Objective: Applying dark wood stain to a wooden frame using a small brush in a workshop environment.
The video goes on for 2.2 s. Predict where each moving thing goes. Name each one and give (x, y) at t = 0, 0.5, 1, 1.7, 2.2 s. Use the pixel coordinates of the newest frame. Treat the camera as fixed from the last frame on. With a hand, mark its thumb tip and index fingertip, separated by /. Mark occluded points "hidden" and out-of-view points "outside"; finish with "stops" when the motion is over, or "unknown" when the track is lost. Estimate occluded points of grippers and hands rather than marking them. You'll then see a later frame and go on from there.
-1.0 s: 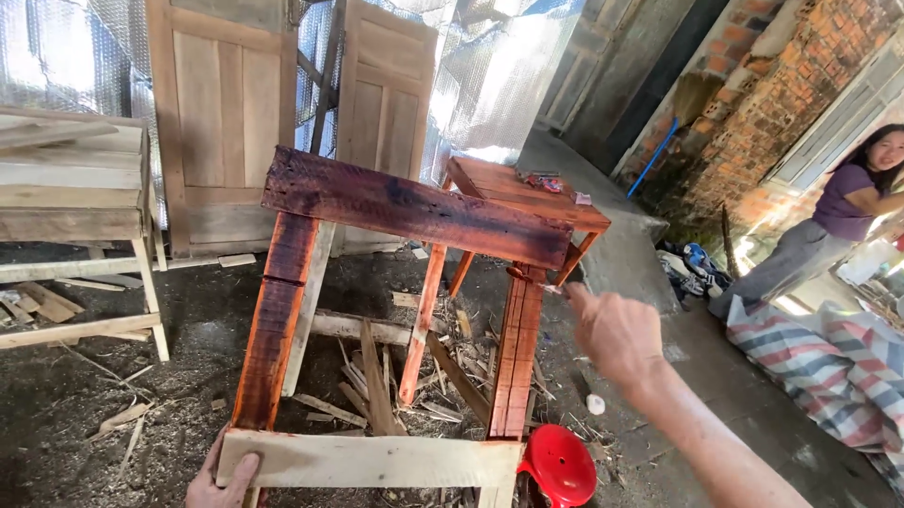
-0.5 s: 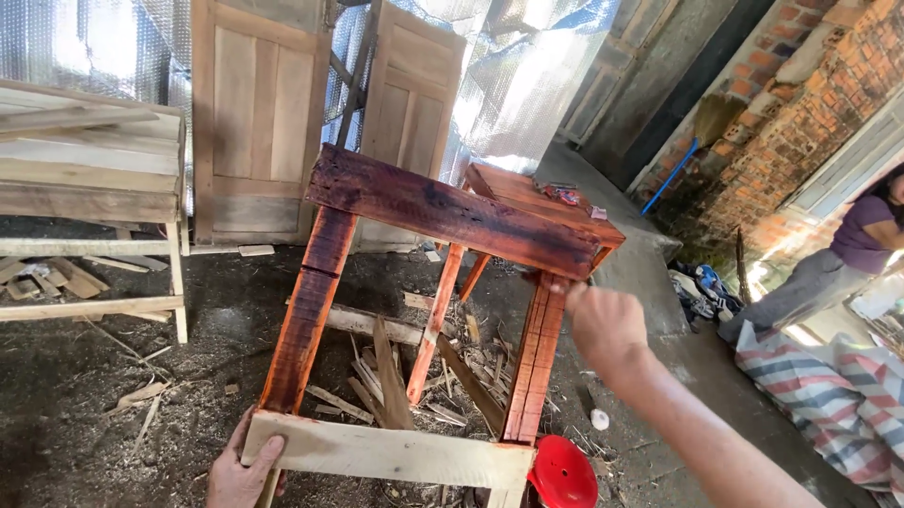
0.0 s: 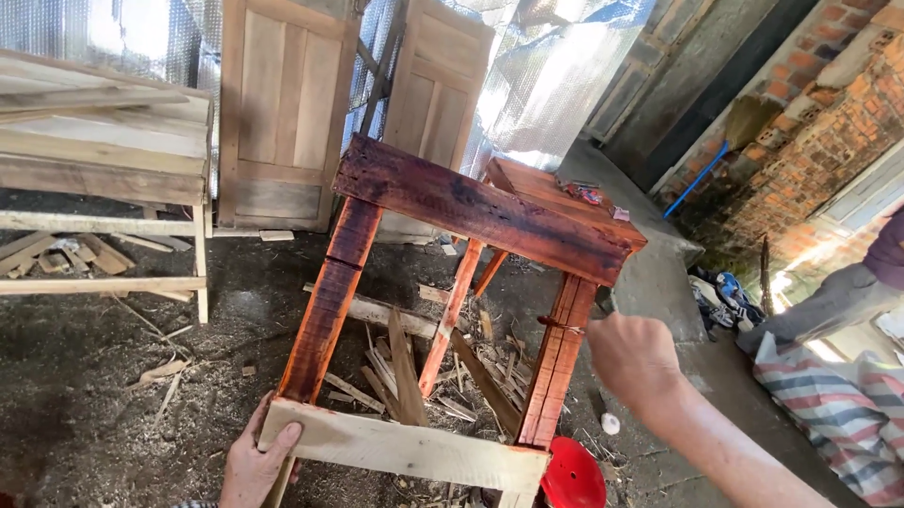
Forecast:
small paint brush: (568, 327) (569, 307) (572, 294) (577, 277) hidden
right hand: (620, 337)/(619, 366) (619, 322)/(619, 343) (598, 361)/(610, 393) (618, 301)/(621, 324) (604, 391)/(609, 411)

